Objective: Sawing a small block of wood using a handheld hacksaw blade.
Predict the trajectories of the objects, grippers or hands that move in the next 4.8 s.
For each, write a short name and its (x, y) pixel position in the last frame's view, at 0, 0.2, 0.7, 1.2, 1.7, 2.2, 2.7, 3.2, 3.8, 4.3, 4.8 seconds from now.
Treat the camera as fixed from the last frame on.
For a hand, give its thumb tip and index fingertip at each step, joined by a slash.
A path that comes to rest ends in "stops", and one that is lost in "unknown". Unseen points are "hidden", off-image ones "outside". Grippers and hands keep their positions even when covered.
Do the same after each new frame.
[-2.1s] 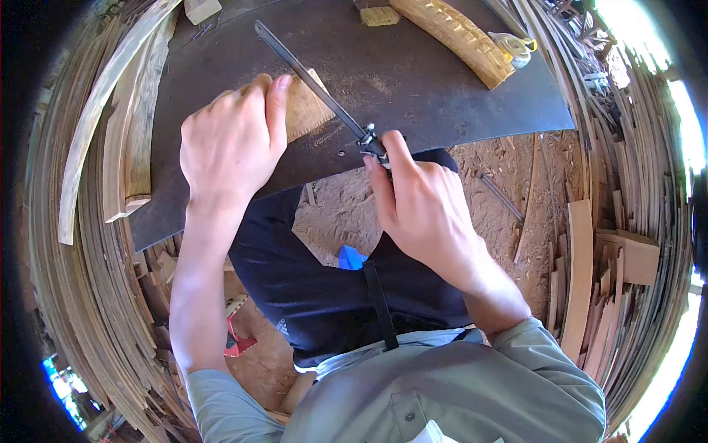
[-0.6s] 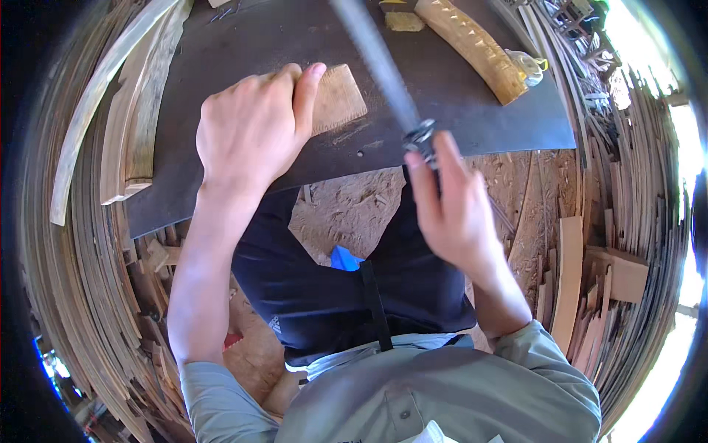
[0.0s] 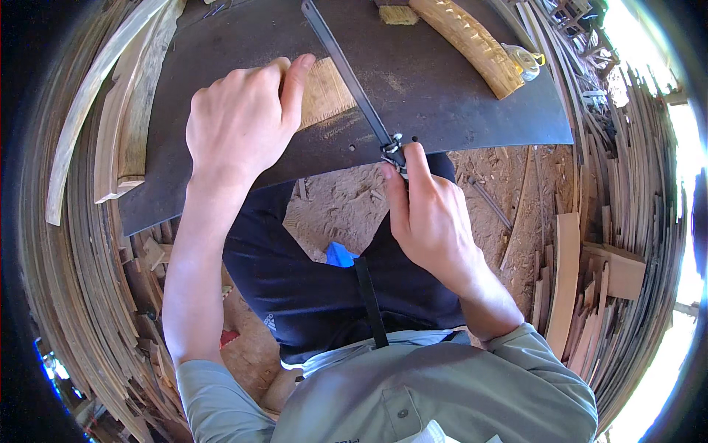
small metal hacksaw: (361, 97) (352, 103) (354, 102) (354, 104) (346, 86) (348, 91) (347, 91) (367, 118) (359, 83) (344, 101) (430, 181)
small wood block: (315, 95) (313, 98) (313, 96) (316, 97) (309, 92) (319, 97) (317, 91) (330, 98) (335, 96) (310, 86) (314, 83)
left hand: (304, 61)/(276, 91) (304, 62)/(274, 91) (304, 61)/(275, 92) (306, 61)/(275, 89) (298, 58)/(267, 91) (304, 66)/(273, 85) (308, 65)/(277, 88) (314, 65)/(282, 85) (314, 64)/(282, 83) (301, 66)/(270, 70) (297, 56)/(267, 89)
right hand: (386, 175)/(400, 162) (380, 176)/(397, 166) (381, 176)/(398, 169) (386, 179)/(401, 164) (382, 159)/(397, 147) (379, 164)/(391, 149) (376, 160)/(390, 139) (386, 181)/(399, 170) (376, 152)/(391, 147) (373, 155)/(385, 151) (444, 231)/(452, 221)

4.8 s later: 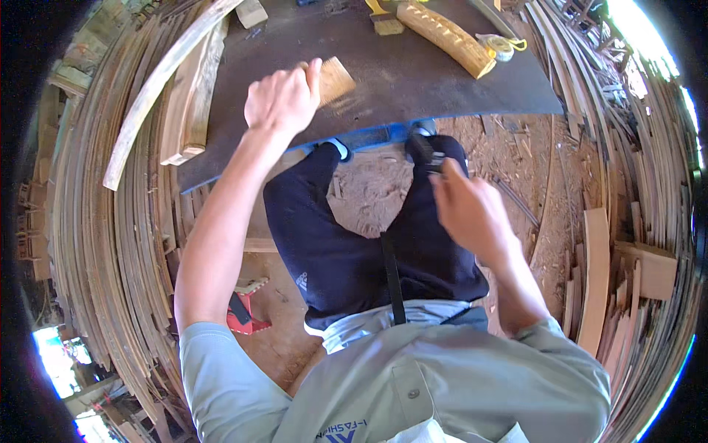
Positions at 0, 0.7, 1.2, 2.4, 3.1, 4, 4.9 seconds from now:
small metal hacksaw: (420, 144) (391, 121) (420, 130) (398, 146) (387, 99) (344, 67) (341, 70)
small wood block: (331, 82) (331, 89) (327, 99) (312, 109) (335, 88) stops
left hand: (316, 63)/(298, 88) (318, 77)/(304, 89) (345, 104)/(314, 92) (282, 140)/(266, 120) (342, 90)/(322, 76) (320, 63)/(307, 88) (322, 63)/(307, 84)
right hand: (437, 184)/(444, 177) (416, 177)/(426, 172) (437, 187)/(447, 184) (419, 203)/(427, 193) (414, 157)/(419, 154) (368, 116)/(386, 118) (366, 121)/(380, 117)

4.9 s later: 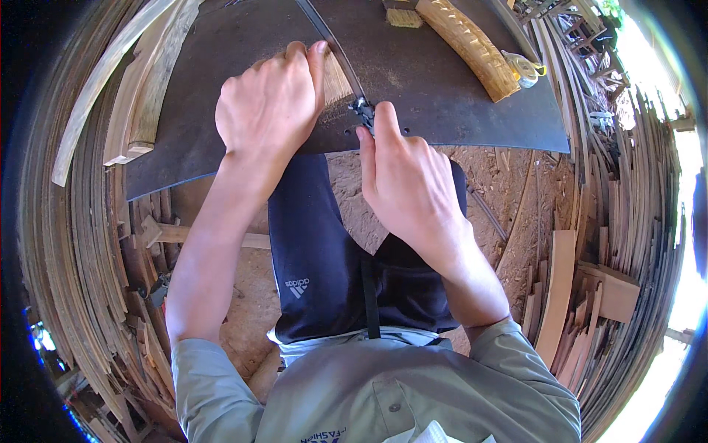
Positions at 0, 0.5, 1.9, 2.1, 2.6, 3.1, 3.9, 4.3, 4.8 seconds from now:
small metal hacksaw: (343, 62) (352, 67) (346, 75) (337, 56) (343, 65) (353, 68) (358, 80) stops
left hand: (319, 48)/(292, 72) (326, 61)/(298, 76) (320, 62)/(298, 74) (323, 63)/(301, 70) (327, 71)/(301, 71) (330, 71)/(307, 70) (325, 65)/(303, 72) (326, 68)/(305, 72) (330, 70)/(310, 65)
right hand: (363, 136)/(381, 132) (371, 136)/(390, 133) (360, 142)/(380, 141) (356, 126)/(375, 120) (365, 144)/(384, 143) (360, 144)/(382, 146) (371, 157)/(390, 154) stops

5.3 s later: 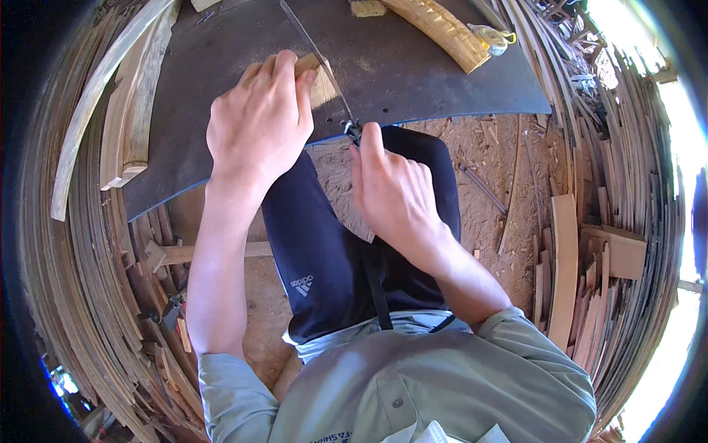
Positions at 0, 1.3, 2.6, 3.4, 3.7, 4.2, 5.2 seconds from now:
small metal hacksaw: (331, 79) (358, 103) (335, 79) (380, 79) (341, 76) (336, 64) (333, 58)
left hand: (304, 71)/(285, 76) (322, 82)/(297, 81) (321, 86)/(299, 80) (317, 86)/(302, 69) (324, 86)/(306, 69) (326, 88)/(306, 74) (325, 90)/(307, 76)
right hand: (353, 154)/(369, 149) (369, 168)/(384, 154) (353, 149)/(368, 146) (382, 157)/(395, 155) (357, 149)/(375, 146) (349, 128)/(367, 128) (347, 118)/(365, 117)

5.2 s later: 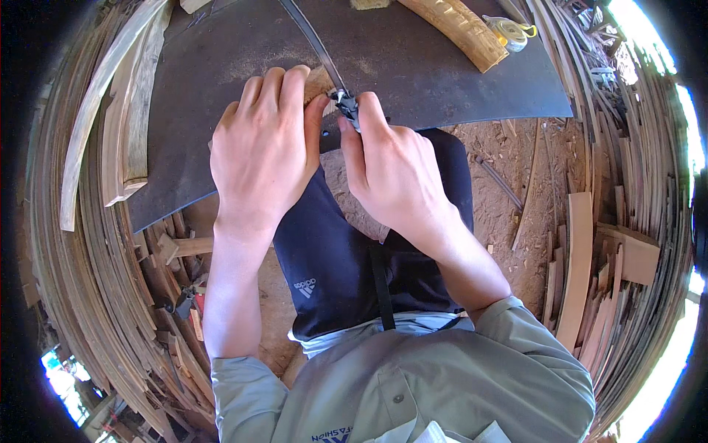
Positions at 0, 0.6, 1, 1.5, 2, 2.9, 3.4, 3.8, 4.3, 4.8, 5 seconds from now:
small metal hacksaw: (325, 60) (323, 73) (346, 96) (368, 137) (361, 121) (333, 65) (331, 72) (362, 125) (338, 71) (335, 68) (332, 69)
left hand: (318, 96)/(298, 81) (319, 94)/(293, 84) (319, 91)/(292, 86) (323, 92)/(295, 83) (315, 80)/(289, 74) (314, 91)/(295, 77) (312, 78)/(287, 76) (311, 78)/(285, 72) (315, 83)/(293, 75) (317, 87)/(294, 78) (319, 90)/(295, 79)
right hand: (343, 127)/(364, 125) (345, 136)/(366, 135) (365, 175)/(383, 174) (390, 216)/(402, 214) (376, 193)/(389, 190) (355, 148)/(372, 137) (353, 158)/(371, 149) (384, 202)/(399, 199) (359, 149)/(378, 144) (357, 148)/(376, 143) (354, 145)/(373, 139)

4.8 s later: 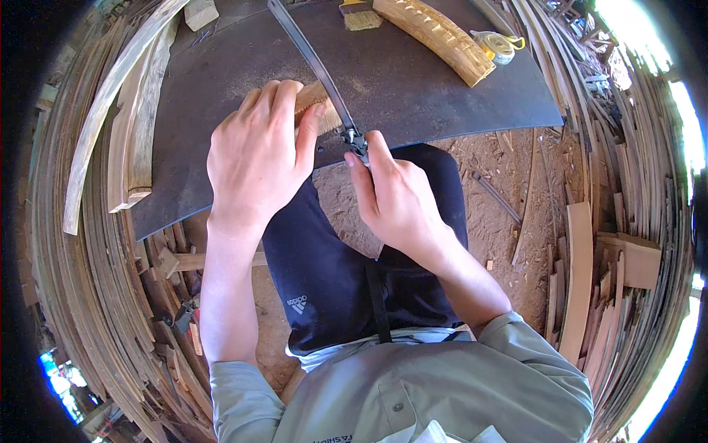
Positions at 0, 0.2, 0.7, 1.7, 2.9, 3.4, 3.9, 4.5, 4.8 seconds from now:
small metal hacksaw: (330, 87) (327, 88) (323, 85) (323, 93) (361, 153) (330, 91) (324, 82) (389, 179) (382, 125)
small wood block: (314, 106) (313, 108) (311, 109) hidden (309, 104) (313, 104) (313, 104) (302, 99) (308, 101)
right hand: (351, 164)/(369, 159) (348, 161)/(366, 155) (346, 157)/(365, 152) (343, 158)/(364, 160) (381, 222)/(395, 218) (354, 166)/(374, 165) (346, 152)/(366, 150) (405, 241)/(418, 236) (392, 207)/(401, 200)

